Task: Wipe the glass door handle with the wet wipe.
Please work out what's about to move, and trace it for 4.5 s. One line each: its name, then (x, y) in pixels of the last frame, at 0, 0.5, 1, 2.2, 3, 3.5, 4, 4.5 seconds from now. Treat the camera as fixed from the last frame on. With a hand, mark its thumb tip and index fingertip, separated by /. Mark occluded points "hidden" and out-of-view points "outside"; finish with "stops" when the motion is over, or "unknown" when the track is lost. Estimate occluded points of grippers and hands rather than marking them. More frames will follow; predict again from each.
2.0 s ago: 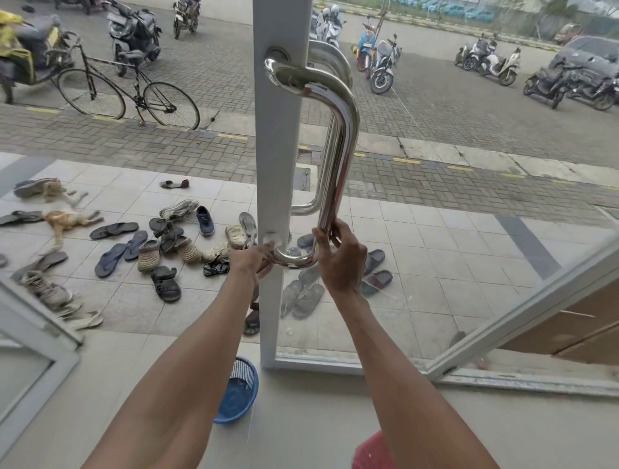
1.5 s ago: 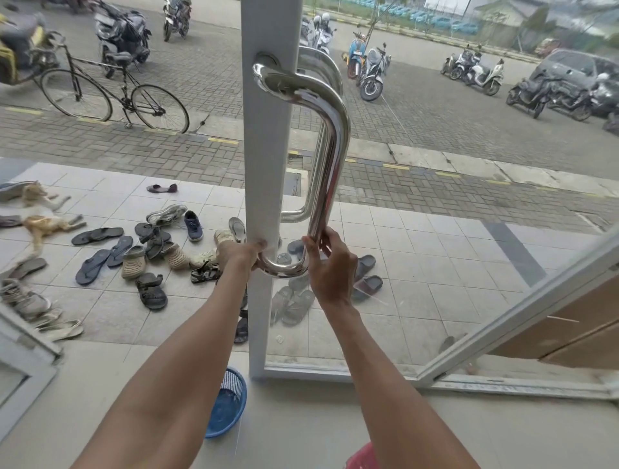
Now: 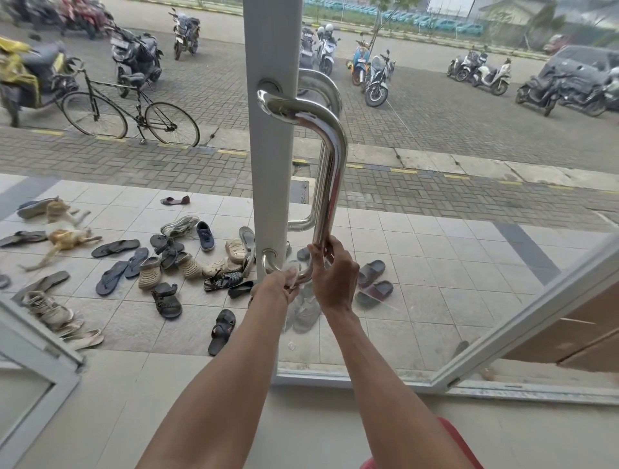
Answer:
white wet wipe: (290, 268) (295, 266) (301, 265) (302, 271) (308, 263) (310, 258) (313, 240) (317, 222)
right hand: (312, 241)/(320, 237) (312, 242)/(323, 237) (313, 242)/(321, 240) (304, 274)/(305, 283) (311, 270)/(315, 266) (314, 260)/(325, 260) (320, 242)/(321, 240) (317, 219)/(325, 218)

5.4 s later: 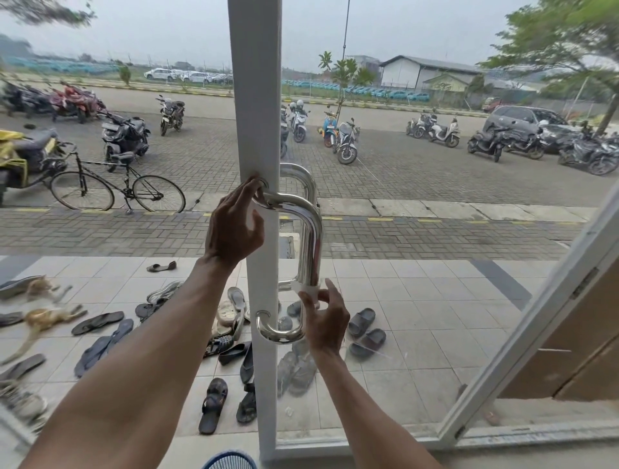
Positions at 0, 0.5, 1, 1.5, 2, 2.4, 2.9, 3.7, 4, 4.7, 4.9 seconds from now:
white wet wipe: (306, 289) (306, 284) (309, 259) (309, 260) (307, 269) (298, 212) (266, 193) (279, 201) (270, 200) (256, 187) (254, 188)
left hand: (253, 214)/(260, 183) (255, 212)/(260, 187) (248, 214)/(260, 187) (239, 219)/(259, 190) (237, 219)/(260, 189) (236, 219)/(261, 186) (238, 215)/(261, 188) (242, 216)/(263, 190) (251, 212)/(272, 186) (256, 205)/(264, 192) (253, 205)/(270, 188)
right hand: (301, 289)/(323, 281) (305, 283)/(313, 280) (309, 256)/(315, 255) (310, 258)/(312, 261) (309, 270)/(312, 273) (296, 215)/(305, 208) (265, 202)/(263, 199) (275, 209)/(283, 196) (266, 206)/(267, 199) (298, 225)/(304, 227) (296, 225)/(302, 226)

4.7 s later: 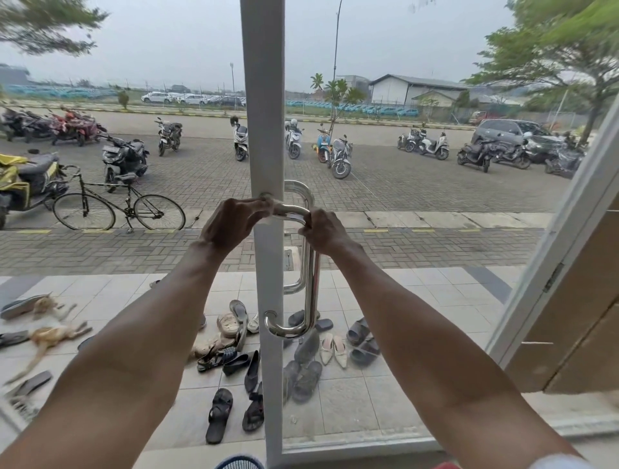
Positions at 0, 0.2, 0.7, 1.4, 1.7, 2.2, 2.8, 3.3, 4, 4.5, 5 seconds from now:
white wet wipe: (266, 200) (264, 201) (267, 196) (263, 197) (265, 197) (269, 207) (283, 198) (262, 198) (263, 203) (278, 209) (294, 215)
left hand: (266, 215)/(273, 204) (264, 215)/(278, 201) (258, 212)/(276, 195) (258, 213)/(274, 194) (258, 214)/(271, 195) (269, 221)/(276, 201) (293, 222)/(284, 192) (250, 219)/(270, 194) (229, 209)/(255, 177) (232, 210)/(255, 177) (252, 214)/(263, 183)
right hand: (301, 231)/(305, 232) (299, 231)/(304, 232) (298, 232)/(305, 232) (299, 231)/(307, 228) (299, 230)/(306, 227) (297, 235)/(305, 223) (276, 209)/(287, 182) (269, 213)/(271, 214) (272, 205)/(268, 207) (271, 206)/(268, 206) (296, 222)/(302, 215)

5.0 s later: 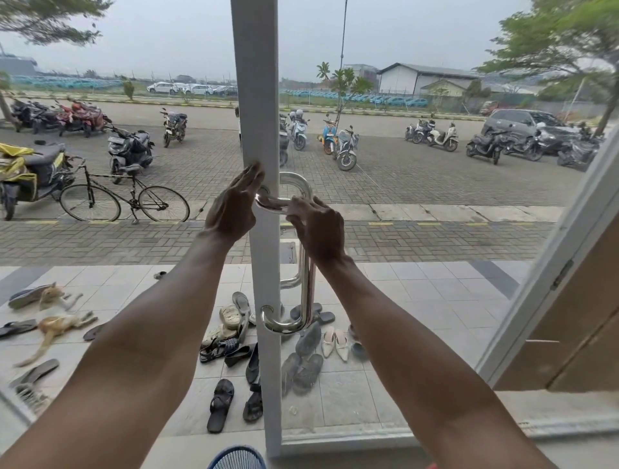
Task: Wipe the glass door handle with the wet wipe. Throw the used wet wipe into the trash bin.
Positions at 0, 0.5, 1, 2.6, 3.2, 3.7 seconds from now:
white wet wipe: (288, 209) (311, 233) (309, 267) (249, 312) (213, 313) (202, 388)
left hand: (246, 208)/(257, 175) (250, 206)/(266, 180) (248, 206)/(264, 176) (234, 208)/(257, 172) (210, 308)/(208, 300) (198, 391)/(199, 391)
right hand: (290, 216)/(296, 209) (299, 235)/(315, 236) (297, 265)/(316, 265) (246, 315)/(251, 317) (212, 324)/(221, 324) (199, 394)/(201, 389)

